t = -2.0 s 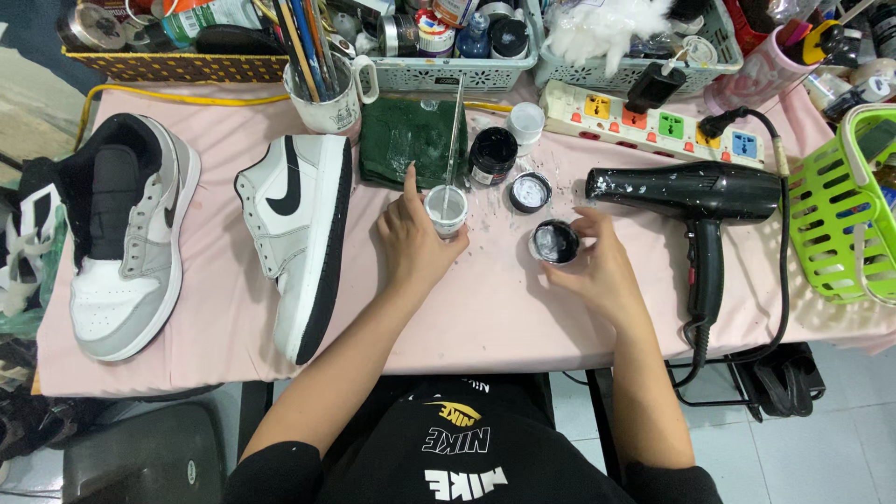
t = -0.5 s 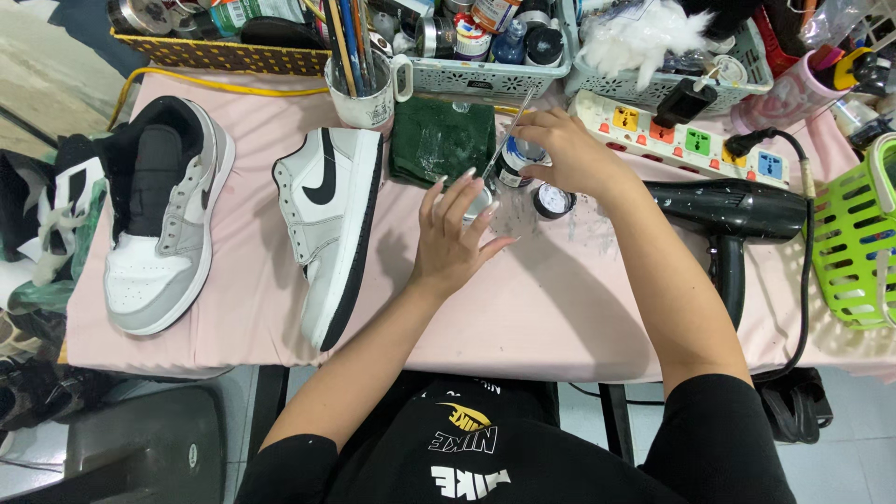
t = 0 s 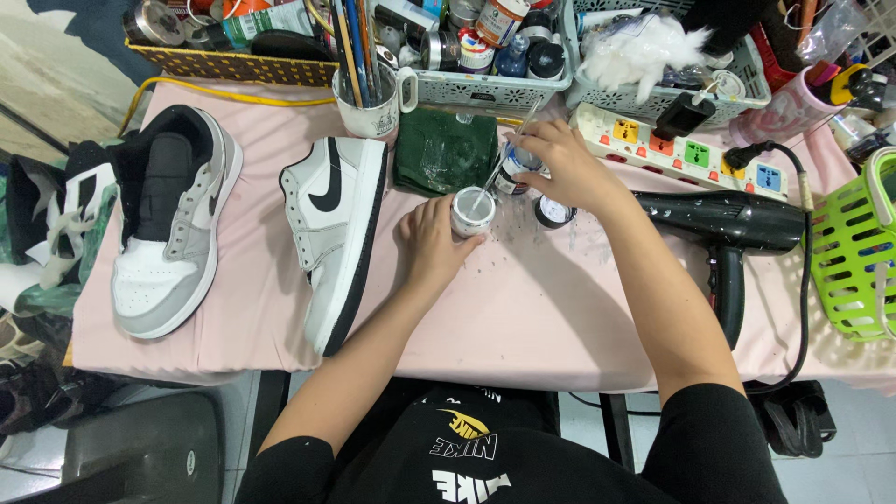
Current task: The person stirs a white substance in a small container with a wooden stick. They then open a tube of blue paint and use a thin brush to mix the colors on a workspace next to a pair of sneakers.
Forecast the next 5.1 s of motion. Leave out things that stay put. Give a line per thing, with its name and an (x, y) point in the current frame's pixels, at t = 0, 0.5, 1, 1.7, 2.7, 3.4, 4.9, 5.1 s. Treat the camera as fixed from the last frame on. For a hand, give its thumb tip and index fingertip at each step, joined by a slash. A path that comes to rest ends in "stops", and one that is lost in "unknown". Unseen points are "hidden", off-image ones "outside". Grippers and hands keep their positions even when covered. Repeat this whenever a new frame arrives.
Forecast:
small clear mixing cup of white paint: (473, 211) (476, 215) (486, 222) (481, 216) (478, 214) (480, 214) (684, 139) (684, 139)
jar lid with blue and white top: (524, 154) (518, 157) (518, 155) (525, 155) (526, 160) (531, 164) (771, 81) (771, 81)
left hand: (484, 240)/(451, 192) (484, 241)/(451, 198) (486, 241)/(451, 197) (483, 242)/(448, 200) (480, 242)/(443, 188) (481, 242)/(444, 188) (528, 198)/(536, 179) (603, 208)/(604, 199)
right hand: (520, 181)/(509, 138) (518, 181)/(506, 144) (515, 188)/(514, 140) (621, 156)/(594, 111) (514, 187)/(556, 135) (524, 197)/(530, 165) (586, 224)/(574, 201) (596, 226)/(592, 219)

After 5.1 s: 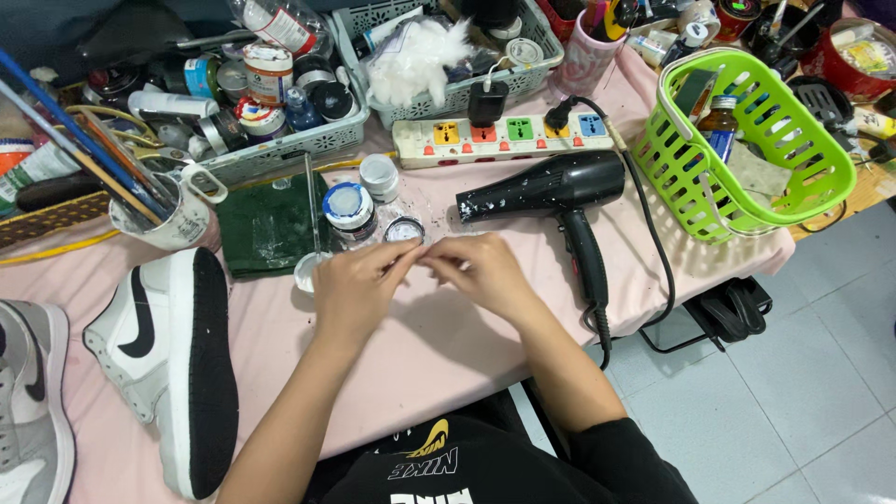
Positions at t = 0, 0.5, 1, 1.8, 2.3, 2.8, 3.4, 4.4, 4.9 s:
blue paint tube: hidden hidden hidden (461, 102) (384, 197) (357, 270) (336, 296) (323, 311) (323, 310)
small black tube cap: hidden hidden hidden hidden (430, 235) (416, 269) (400, 291) (386, 302) (389, 304)
left hand: (416, 253)/(416, 241) (526, 154)/(522, 147) (491, 142)/(488, 131) (455, 148)/(439, 140) (386, 177)/(396, 175) (351, 255)/(358, 252) (321, 278)/(341, 273) (326, 300)/(329, 283) (335, 299)/(321, 291)
right hand: (428, 263)/(423, 257) (551, 131)/(552, 117) (476, 92)/(474, 82) (468, 99)/(483, 107) (411, 250)/(425, 212) (416, 264)/(416, 256) (403, 327)/(394, 269) (393, 308)/(384, 299) (398, 322)/(385, 287)

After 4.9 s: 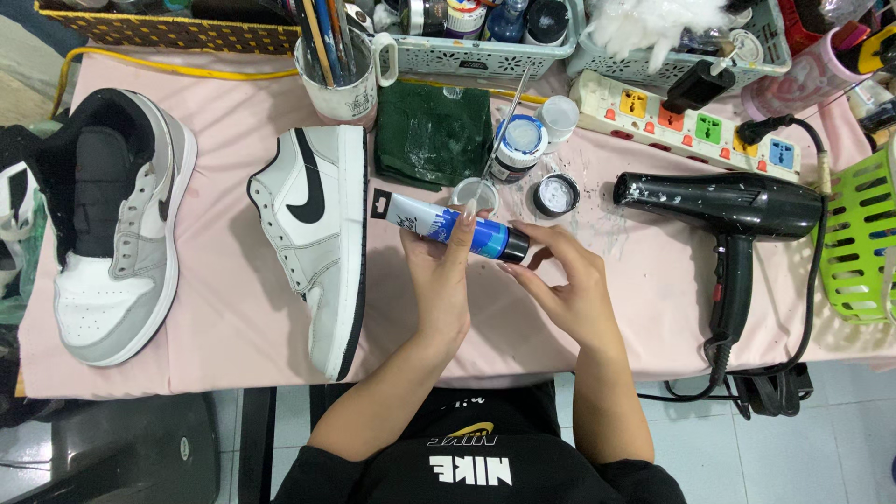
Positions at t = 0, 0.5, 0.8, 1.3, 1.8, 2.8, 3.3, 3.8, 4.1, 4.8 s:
thin paintbrush: (504, 126) (504, 126) (504, 126) (504, 126) (504, 126) (603, 160) (652, 176) (636, 191) (660, 193) (593, 146)
blue paint tube: (442, 224) (446, 229) (447, 233) (444, 235) (440, 237) (446, 245) stops
small black tube cap: (515, 246) (551, 247) (555, 253) (542, 250) (518, 251) stops
left hand: (465, 218)/(440, 204) (446, 214)/(454, 198) (430, 209)/(455, 201) (421, 212)/(445, 203) (418, 217)/(440, 210) (431, 225)/(449, 216) stops
right hand: (511, 268)/(521, 228) (530, 262)/(563, 232) (538, 271)/(560, 235) (528, 270)/(545, 236) (540, 237)/(561, 203) (625, 143)/(622, 160) (703, 175)/(696, 184) (641, 185)/(646, 186) (667, 183)/(671, 185) (588, 144)/(592, 136)

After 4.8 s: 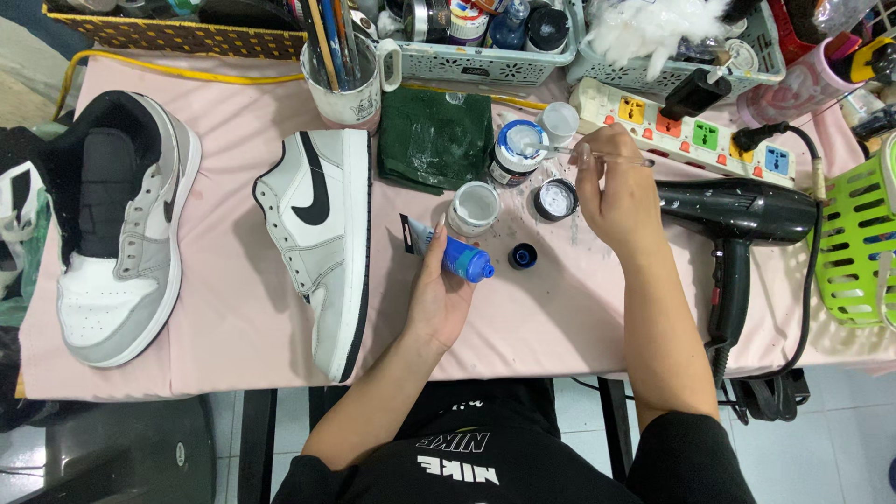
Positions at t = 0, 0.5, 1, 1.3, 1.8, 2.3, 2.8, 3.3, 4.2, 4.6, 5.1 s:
thin paintbrush: (595, 154) (599, 151) (621, 132) (606, 138) (663, 162) (650, 273) (610, 268) (673, 262) (712, 260) (721, 286) (664, 305)
blue paint tube: (451, 251) (450, 250) (450, 249) (450, 250) (448, 251) (459, 262) (463, 266) (424, 255) (408, 221) stops
left hand: (436, 231)/(457, 226) (436, 231)/(457, 225) (436, 232)/(456, 224) (437, 232)/(456, 226) (437, 233)/(455, 224) (447, 244)/(462, 248) (453, 249)/(470, 252) (443, 263)/(427, 251) (527, 275)/(508, 221) (522, 255)/(531, 224) (504, 260)/(517, 226)
right hand: (589, 152)/(593, 145) (600, 146)/(601, 142) (627, 117)/(630, 132) (605, 124)/(613, 139) (694, 137)/(689, 165) (661, 252)/(662, 260) (608, 248)/(617, 261) (694, 244)/(687, 256) (753, 250)/(734, 258) (772, 288)/(748, 283) (693, 309)/(655, 306)

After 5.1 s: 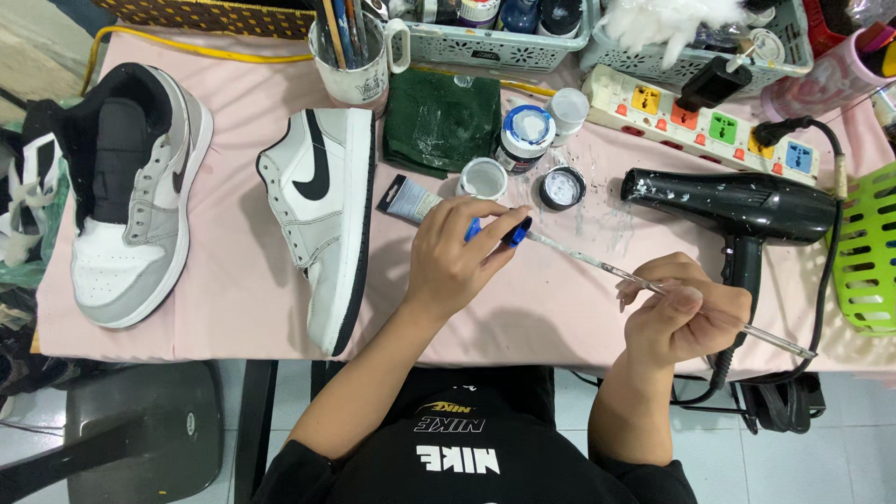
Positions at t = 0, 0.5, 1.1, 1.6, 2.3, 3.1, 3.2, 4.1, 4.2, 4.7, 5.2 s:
thin paintbrush: (665, 293) (652, 283) (675, 241) (651, 297) (692, 256) (662, 287) (657, 284) (698, 229) stops
small black tube cap: (517, 230) (513, 228) (513, 227) (513, 230) (527, 229) (527, 228) (527, 228) (543, 252) (538, 254) (532, 257) (532, 257)
left hand: (509, 245)/(522, 209) (510, 246)/(522, 210) (508, 242)/(517, 203) (508, 246)/(522, 207) (529, 249)/(522, 201) (519, 246)/(526, 213) (521, 246)/(529, 214) (541, 270)/(551, 198) (538, 273)/(544, 193) (497, 226)/(439, 131) (492, 196)/(474, 135)
right hand: (695, 298)/(658, 297) (678, 277)/(677, 276) (725, 224)/(695, 236) (682, 305)/(657, 301) (752, 245)/(740, 246) (686, 281)/(676, 276) (683, 276)/(676, 276) (719, 205)/(692, 227) (722, 206)/(695, 230) (723, 207)/(693, 235) (760, 239)/(722, 232)

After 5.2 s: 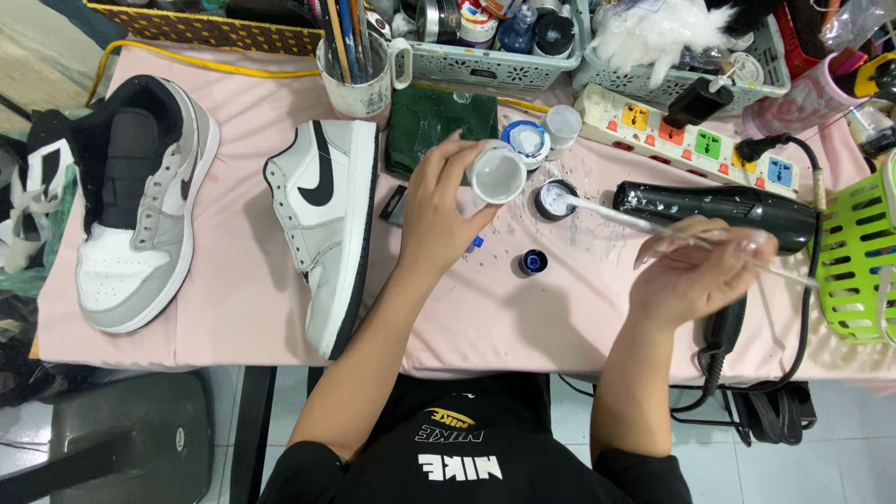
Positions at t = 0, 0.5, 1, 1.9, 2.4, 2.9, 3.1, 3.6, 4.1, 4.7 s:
thin paintbrush: (689, 239) (575, 252) (568, 246) (566, 243) (559, 229) (567, 230) (566, 226) (565, 227) (564, 234) (568, 222)
left hand: (496, 206)/(481, 148) (489, 224)/(476, 166) (490, 218)/(476, 164) (489, 222)/(479, 167) stops
right hand: (752, 246)/(716, 240) (550, 232)/(563, 229) (538, 228)/(548, 229) (541, 222)/(550, 230) (543, 214)/(554, 221) (542, 212)/(554, 217) (541, 210)/(559, 219) (539, 212)/(553, 216) (539, 215)/(550, 221) (543, 206)/(557, 215)

